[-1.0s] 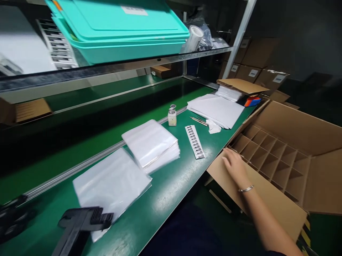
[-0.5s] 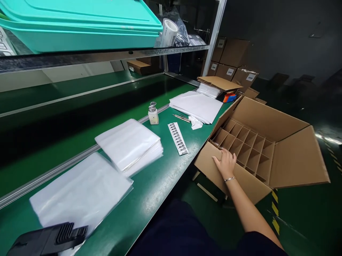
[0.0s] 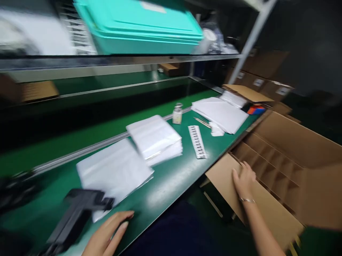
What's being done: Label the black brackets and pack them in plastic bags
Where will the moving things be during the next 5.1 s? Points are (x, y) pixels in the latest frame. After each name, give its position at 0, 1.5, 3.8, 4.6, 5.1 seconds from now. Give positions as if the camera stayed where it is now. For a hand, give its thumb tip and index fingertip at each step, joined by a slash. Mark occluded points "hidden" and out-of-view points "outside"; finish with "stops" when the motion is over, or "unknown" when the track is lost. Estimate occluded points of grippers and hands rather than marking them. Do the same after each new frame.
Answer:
black plastic bracket: (77, 212) (78, 195) (73, 191) stops
left hand: (126, 224)/(132, 216) (64, 216)/(72, 188) (59, 190)/(75, 189) (57, 194)/(71, 195) (59, 196)/(71, 188)
right hand: (234, 169)/(238, 163) (75, 214)/(81, 206) (125, 145)/(129, 145) (127, 166)/(128, 157) (126, 159)/(127, 163)

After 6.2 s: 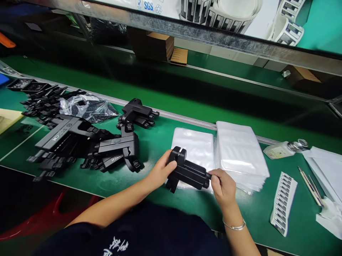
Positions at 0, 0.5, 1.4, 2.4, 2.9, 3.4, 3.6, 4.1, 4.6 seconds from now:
left hand: (177, 164)/(179, 156) (179, 183)/(182, 155) (183, 174)/(184, 156) (179, 179)/(176, 159) (180, 176)/(175, 156) (177, 155)/(179, 152) (176, 152)/(180, 152) (181, 160)/(181, 150) (178, 159)/(181, 150)
right hand: (212, 172)/(208, 173) (204, 181)/(207, 165) (211, 185)/(208, 170) (214, 170)/(209, 177) (214, 174)/(210, 178) (209, 174)/(204, 174) (209, 170)/(205, 169) (212, 166)/(207, 167) (212, 170)/(209, 168)

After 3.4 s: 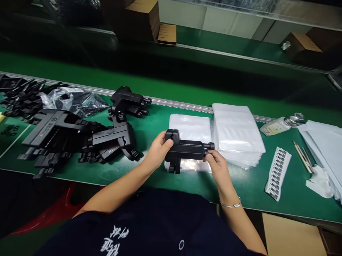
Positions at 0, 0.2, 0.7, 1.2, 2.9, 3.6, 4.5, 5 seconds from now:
black plastic bracket: (184, 150) (186, 150) (189, 148) (188, 148) (195, 158) (194, 153) (176, 151) (164, 147)
left hand: (173, 138)/(176, 136) (172, 136)/(176, 136) (178, 143)/(178, 135) (174, 141)/(177, 134) (192, 150)/(194, 131) (178, 147)/(186, 150) (173, 142)/(173, 140) (189, 157)/(189, 146)
right hand: (206, 154)/(202, 155) (207, 151)/(203, 151) (209, 147)/(205, 149) (209, 151)/(207, 150) (214, 156)/(203, 149) (211, 155)/(209, 151) (238, 167)/(238, 157) (272, 194)/(269, 203)

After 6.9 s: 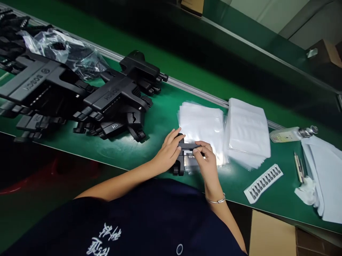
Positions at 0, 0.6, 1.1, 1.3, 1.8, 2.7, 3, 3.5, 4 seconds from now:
black plastic bracket: (184, 150) (184, 150) (185, 149) (185, 150) (192, 150) (234, 151) (243, 154) (254, 179) (251, 188)
clear plastic bag: hidden hidden hidden hidden hidden (207, 142) (204, 150) (201, 150) (200, 146)
left hand: (179, 146)/(185, 136) (178, 147)/(186, 137) (178, 152)/(185, 145) (180, 158)/(183, 155) (190, 160)/(193, 153) (200, 185)/(209, 170) (195, 175)/(199, 177) (179, 165)/(185, 167) (195, 163)/(190, 166)
right hand: (194, 149)/(193, 155) (193, 148)/(193, 154) (191, 148)/(191, 154) (198, 151)/(196, 149) (199, 157)/(199, 142) (245, 162)/(237, 153) (258, 166)/(245, 155) (258, 177)/(234, 160) (263, 190)/(239, 170)

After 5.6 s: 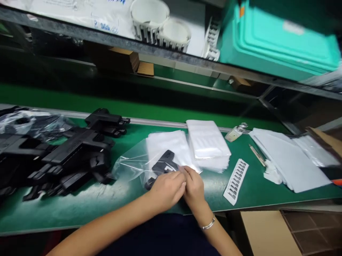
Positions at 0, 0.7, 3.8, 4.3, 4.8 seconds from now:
black plastic bracket: (162, 168) (152, 178) hidden hidden hidden
black plastic bracket: (72, 148) (72, 148) (72, 148) (75, 141) (164, 170)
small barcode label: (169, 169) (155, 177) hidden hidden hidden
clear plastic bag: (144, 165) (169, 187) hidden hidden hidden
left hand: (181, 181)/(180, 187) (184, 210)/(199, 211) (149, 164)/(154, 155) (80, 145)/(69, 134) (165, 176)/(165, 158)
right hand: (182, 177)/(179, 167) (163, 180)/(164, 174) unknown

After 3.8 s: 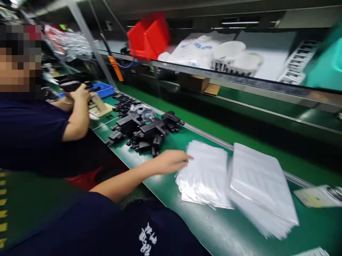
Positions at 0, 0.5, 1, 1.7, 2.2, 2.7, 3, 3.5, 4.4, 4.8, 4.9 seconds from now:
black plastic bracket: (151, 129) (152, 125) (191, 174) (206, 191) (206, 191) (188, 184) (190, 187) (199, 179) (200, 180) (198, 177) (196, 174)
left hand: (183, 161)/(189, 157) (154, 128)/(153, 120) (190, 178)/(197, 165) (202, 185)/(200, 175) (191, 191)/(202, 174) (182, 170)/(189, 167) (176, 193)/(184, 177) (191, 162)/(194, 163) (193, 168)/(196, 162) (190, 167)/(194, 160) (189, 162)/(193, 159)

